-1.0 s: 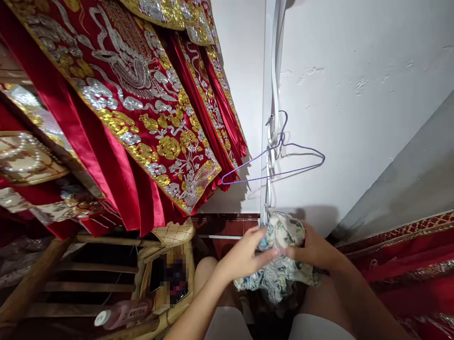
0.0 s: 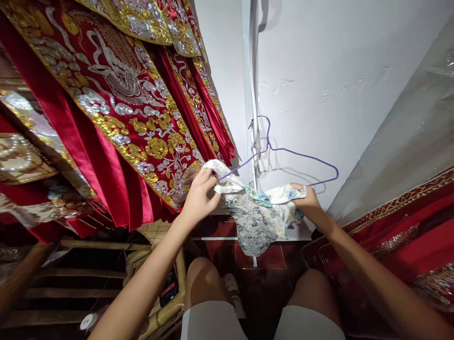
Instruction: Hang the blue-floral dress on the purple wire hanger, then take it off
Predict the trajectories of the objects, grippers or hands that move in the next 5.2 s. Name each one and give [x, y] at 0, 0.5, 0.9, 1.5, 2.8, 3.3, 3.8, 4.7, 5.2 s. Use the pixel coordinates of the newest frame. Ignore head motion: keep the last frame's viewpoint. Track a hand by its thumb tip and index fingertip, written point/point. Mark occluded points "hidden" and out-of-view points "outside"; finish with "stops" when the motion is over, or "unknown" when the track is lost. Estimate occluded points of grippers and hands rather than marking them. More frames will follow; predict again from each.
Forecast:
blue-floral white dress: [257, 213] [275, 220] [267, 219] [254, 217] [224, 228] [246, 218] [247, 215] [265, 200] [260, 201]
purple wire hanger: [271, 164] [269, 158] [265, 157] [257, 156] hidden hidden [245, 161] stops
left hand: [220, 191]/[221, 193] [226, 173]/[233, 170] unknown
right hand: [286, 202]/[288, 201] [322, 180]/[325, 163] unknown

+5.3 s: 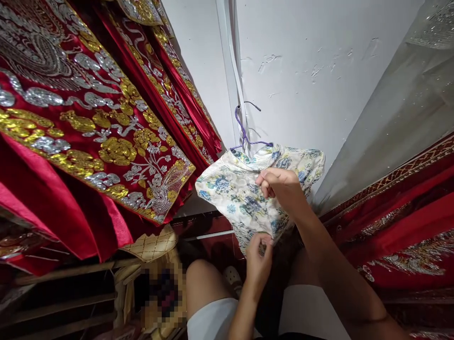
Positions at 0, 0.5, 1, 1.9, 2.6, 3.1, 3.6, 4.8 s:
blue-floral white dress: [255, 196] [258, 201] [253, 193] [270, 246] [264, 242] [245, 225] [250, 224] [257, 216]
purple wire hanger: [248, 146] [248, 146] [248, 146] [248, 146] [248, 146] [248, 146] [261, 164] [257, 154]
left hand: [270, 239]/[272, 242] [249, 170]/[252, 172] [189, 209]/[189, 206] [278, 246]/[282, 241] [239, 256]/[237, 260] [202, 227]/[201, 233] [203, 208]/[210, 197] [210, 175]/[211, 173]
right hand: [262, 174]/[258, 184] [260, 181]/[260, 193] [255, 218]/[258, 232] unknown

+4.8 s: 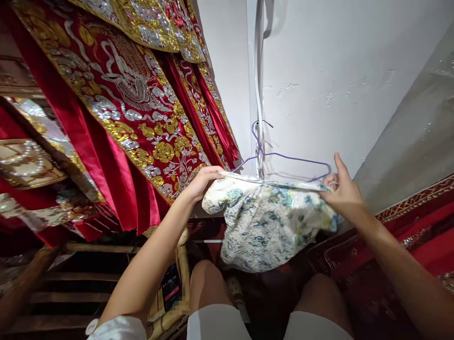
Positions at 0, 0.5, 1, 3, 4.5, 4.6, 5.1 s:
blue-floral white dress: [264, 221] [260, 223] [258, 225] [255, 217] [253, 216] stops
purple wire hanger: [270, 164] [263, 162] [259, 160] [269, 153] [263, 167] stops

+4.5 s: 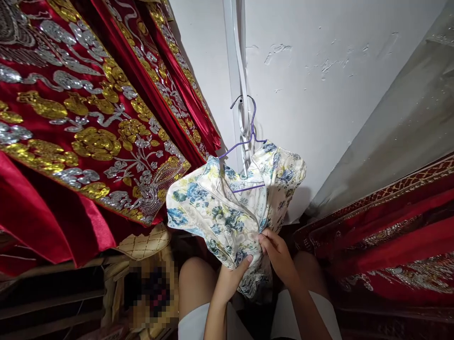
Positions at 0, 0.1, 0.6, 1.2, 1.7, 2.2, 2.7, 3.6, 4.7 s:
blue-floral white dress: [241, 212] [240, 212] [240, 211] [244, 202] [260, 195] [253, 198] [261, 207] [257, 198] [257, 270]
left hand: [250, 254]/[247, 237] [249, 255]/[246, 239] [250, 256]/[245, 241] [236, 247]/[230, 244] [271, 236]/[272, 241] [260, 245]/[261, 253] [262, 175]/[265, 168] unknown
right hand: [259, 234]/[265, 246] [258, 236]/[261, 244] [262, 239]/[268, 252] [265, 242]/[269, 255] [275, 228]/[277, 239] [267, 167]/[262, 173] [278, 175]/[274, 185] [272, 239]/[279, 253] [258, 231]/[239, 248]

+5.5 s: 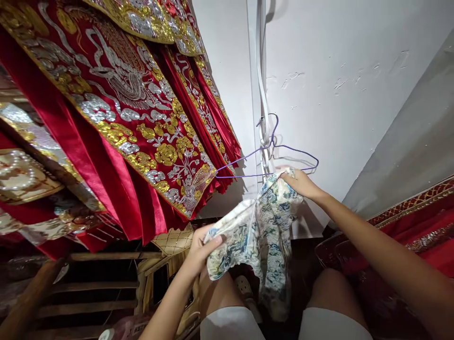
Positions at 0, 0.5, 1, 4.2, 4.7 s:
blue-floral white dress: [261, 234] [277, 218] [285, 224] [228, 217] [268, 227]
purple wire hanger: [270, 160] [293, 163] [295, 162] hidden hidden
left hand: [228, 236]/[228, 242] [227, 198]/[231, 201] [251, 174]/[250, 177] unknown
right hand: [281, 176]/[281, 176] [306, 183]/[315, 189] [324, 180]/[328, 160] [325, 289]/[280, 268] [290, 274]/[276, 281]

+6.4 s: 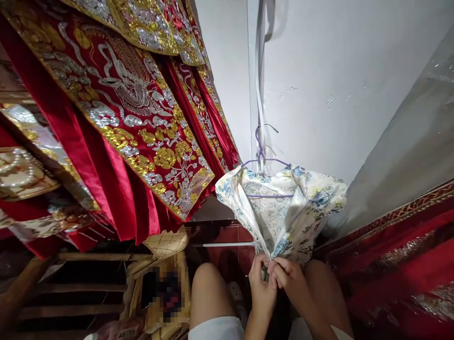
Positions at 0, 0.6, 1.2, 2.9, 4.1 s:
blue-floral white dress: [278, 213] [273, 212] [270, 212] [265, 284] [262, 234]
purple wire hanger: [264, 175] [264, 175] [264, 175] [264, 175] [275, 174]
left hand: [274, 267]/[272, 261] [278, 265]/[279, 271] [279, 240]/[280, 236] [279, 254]/[288, 255] [219, 210]/[225, 214]
right hand: [269, 263]/[269, 275] [281, 216]/[281, 225] [280, 185]/[279, 191] [268, 228]/[264, 241] [298, 203]/[294, 199]

